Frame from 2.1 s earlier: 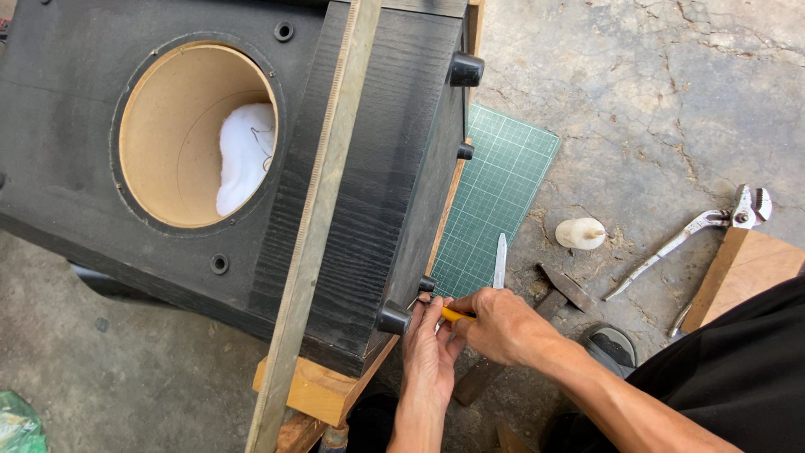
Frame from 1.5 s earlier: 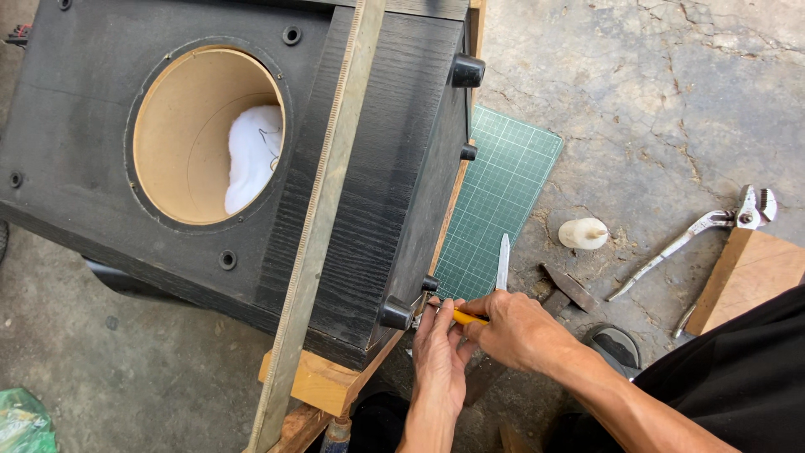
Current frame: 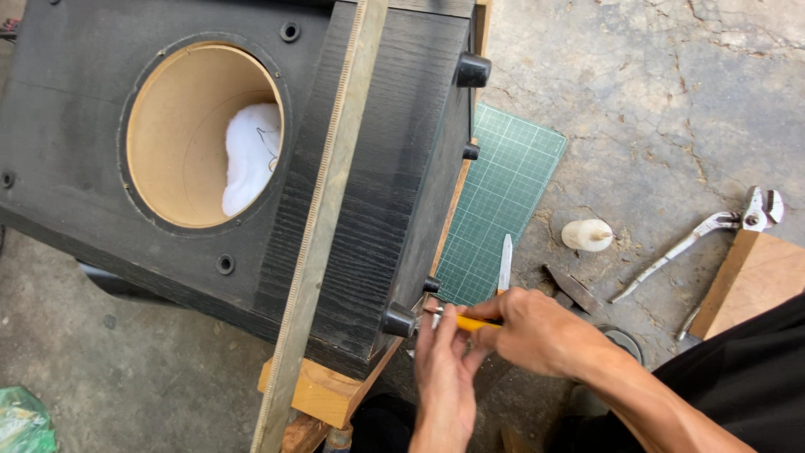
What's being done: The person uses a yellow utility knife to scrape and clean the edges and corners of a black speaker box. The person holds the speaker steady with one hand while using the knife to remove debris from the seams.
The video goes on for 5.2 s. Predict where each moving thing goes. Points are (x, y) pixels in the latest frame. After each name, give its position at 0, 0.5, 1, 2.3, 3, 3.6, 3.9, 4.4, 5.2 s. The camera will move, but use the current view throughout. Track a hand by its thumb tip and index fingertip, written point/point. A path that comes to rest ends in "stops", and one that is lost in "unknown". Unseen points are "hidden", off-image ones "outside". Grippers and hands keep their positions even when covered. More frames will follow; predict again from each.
yellow utility knife: (472, 325) (463, 316) (460, 314) (462, 316) (458, 317) (456, 322) (466, 323) (464, 315) (457, 313)
left hand: (448, 314)/(430, 302) (443, 301)/(448, 294) (441, 299)/(444, 297) (445, 300)/(448, 296) (442, 300)/(441, 298) (438, 304)/(431, 295) (444, 310)/(440, 297) (446, 298)/(446, 294) (442, 296)/(442, 293)
right hand: (476, 334)/(449, 325) (467, 326)/(449, 316) (466, 322)/(448, 314) (464, 324)/(450, 316) (466, 324)/(447, 316) (457, 329)/(446, 333) (468, 335)/(445, 335) (469, 324)/(450, 311) (466, 320)/(447, 316)

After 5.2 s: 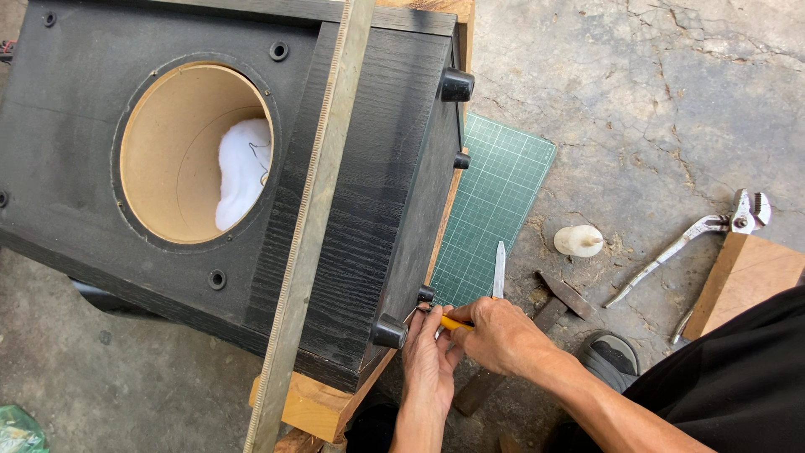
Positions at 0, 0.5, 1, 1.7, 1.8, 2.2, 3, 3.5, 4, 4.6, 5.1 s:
yellow utility knife: (453, 325) (454, 334) (457, 342) (454, 345) (454, 347) (471, 343) (462, 335) (456, 333) (462, 344) (464, 338) (463, 335)
left hand: (438, 307)/(437, 305) (433, 315)/(423, 303) (432, 322)/(425, 309) (432, 322)/(433, 313) (430, 325)/(421, 311) (445, 324)/(443, 312) (440, 317)/(429, 308) (435, 316)/(425, 309) (438, 324)/(423, 307) (441, 320)/(436, 312) (440, 318)/(431, 306)
right hand: (461, 333)/(442, 328) (453, 342)/(439, 337) (461, 352)/(430, 336) (464, 352)/(435, 335) (465, 357)/(435, 337) (475, 355)/(449, 331) (474, 342)/(446, 329) (472, 340)/(441, 332) (475, 350)/(441, 336) (474, 340)/(445, 334) (473, 343)/(445, 332)

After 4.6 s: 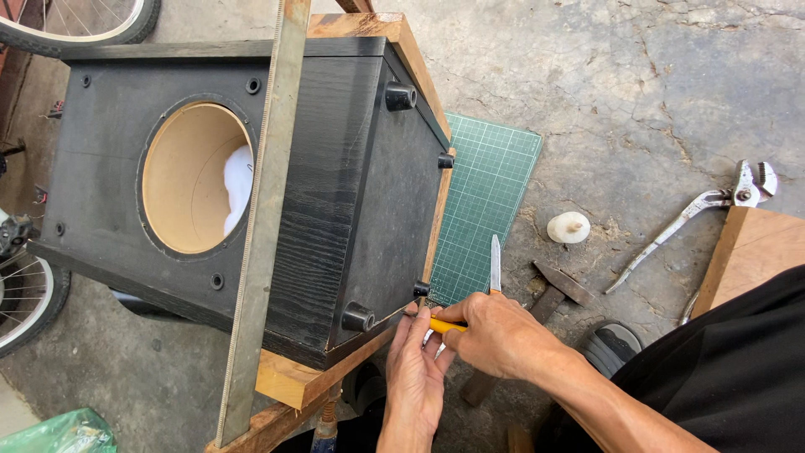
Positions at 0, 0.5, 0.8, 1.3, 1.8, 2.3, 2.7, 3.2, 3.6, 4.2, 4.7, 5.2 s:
yellow utility knife: (444, 327) (444, 325) (440, 325) (440, 331) (443, 327) (436, 330) (439, 331) (435, 337) (454, 329) (457, 316) (455, 316) (449, 313)
left hand: (424, 312)/(422, 305) (423, 310)/(419, 300) (419, 311)/(416, 301) (413, 313)/(405, 300) (424, 310)/(425, 306) (414, 311)/(416, 300) (416, 315)/(413, 304) (410, 318)/(405, 300) (435, 312)/(438, 304) (440, 301)/(445, 296) stops
right hand: (446, 327)/(424, 324) (447, 330)/(426, 322) (440, 328)/(420, 321) (436, 335)/(415, 325) (445, 330)/(426, 327) (440, 335)/(412, 323) (444, 337)/(418, 326) (441, 347)/(414, 326) (457, 337)/(439, 322) (460, 321)/(443, 311) (460, 321)/(444, 313) (454, 316)/(440, 312)

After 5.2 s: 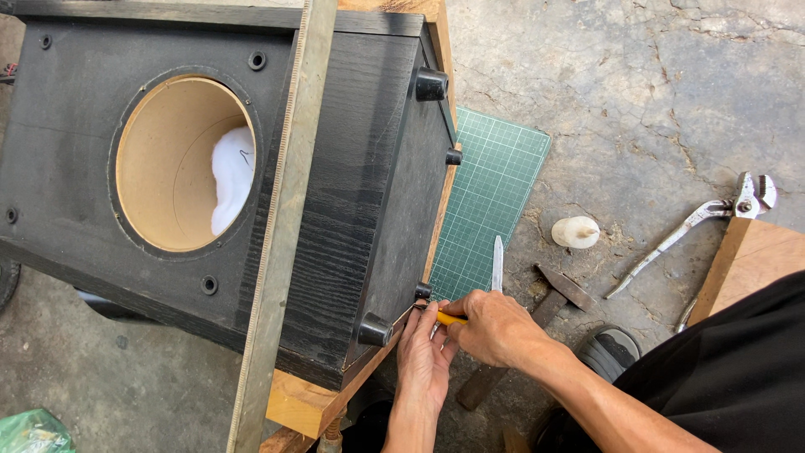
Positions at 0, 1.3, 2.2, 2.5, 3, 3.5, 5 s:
yellow utility knife: (449, 320) (463, 331) (451, 330) (449, 331) (438, 335) (435, 346) (442, 348)
left hand: (433, 305)/(439, 301) (444, 315)/(447, 307) (433, 313)/(425, 303) (430, 312)/(429, 306) (420, 317)/(422, 313) (414, 324)/(413, 312) (423, 326)/(418, 319)
right hand: (457, 324)/(439, 318) (466, 340)/(449, 325) (452, 338)/(435, 329) (447, 338)/(433, 329) (440, 343)/(428, 345) (438, 354)/(416, 349) (448, 357)/(423, 360)

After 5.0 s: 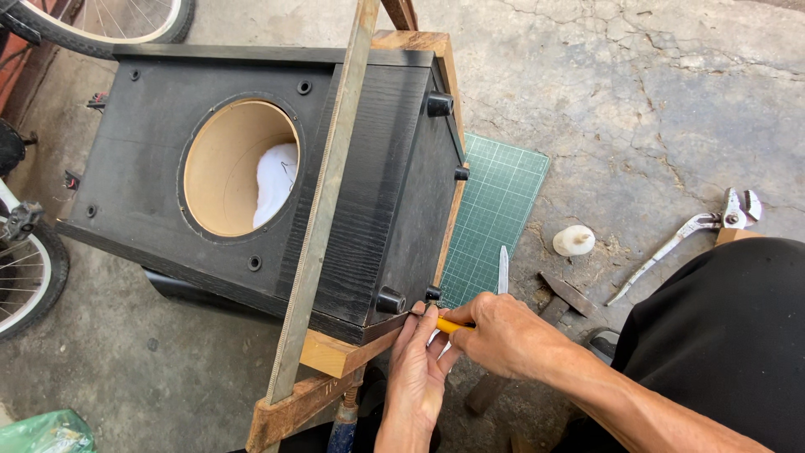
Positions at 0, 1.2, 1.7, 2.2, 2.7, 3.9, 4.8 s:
left hand: (433, 310)/(429, 306) (437, 302)/(436, 305) (435, 301)/(433, 306) (430, 306)/(428, 306) (426, 308)/(426, 302) (441, 303)/(448, 301) (446, 304)/(452, 301)
right hand: (455, 328)/(433, 335) (462, 326)/(438, 321) (451, 319)/(435, 327) (455, 322)/(433, 327) (444, 325)/(429, 326) (462, 321)/(446, 316) (468, 322)/(453, 316)

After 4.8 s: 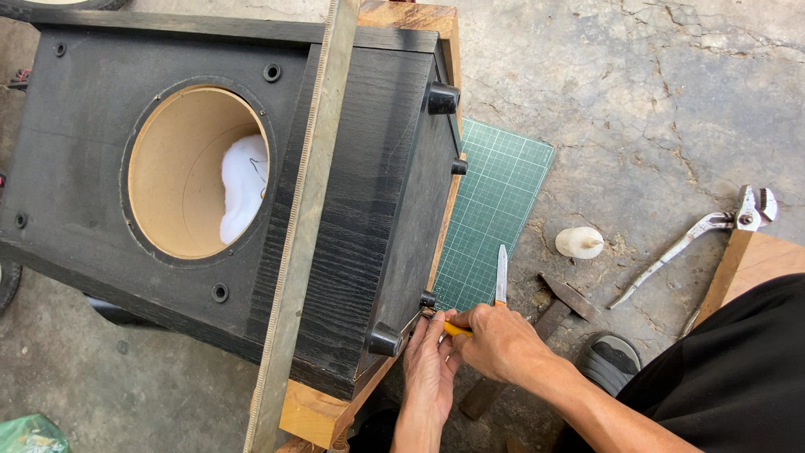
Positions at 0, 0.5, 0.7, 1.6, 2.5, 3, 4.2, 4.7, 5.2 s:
left hand: (441, 314)/(448, 311) (437, 313)/(437, 313) (434, 315)/(434, 310) (430, 326)/(427, 312) (447, 312)/(453, 309) (444, 311)/(447, 308) (439, 309)/(438, 305) (431, 319)/(430, 308) (448, 314)/(452, 312)
right hand: (466, 338)/(449, 328) (457, 334)/(446, 344) (452, 339)/(440, 331) (455, 350)/(438, 338) (469, 334)/(454, 330) (469, 336)/(453, 329) (460, 326)/(444, 326) (458, 344)/(439, 339) (462, 338)/(451, 331)

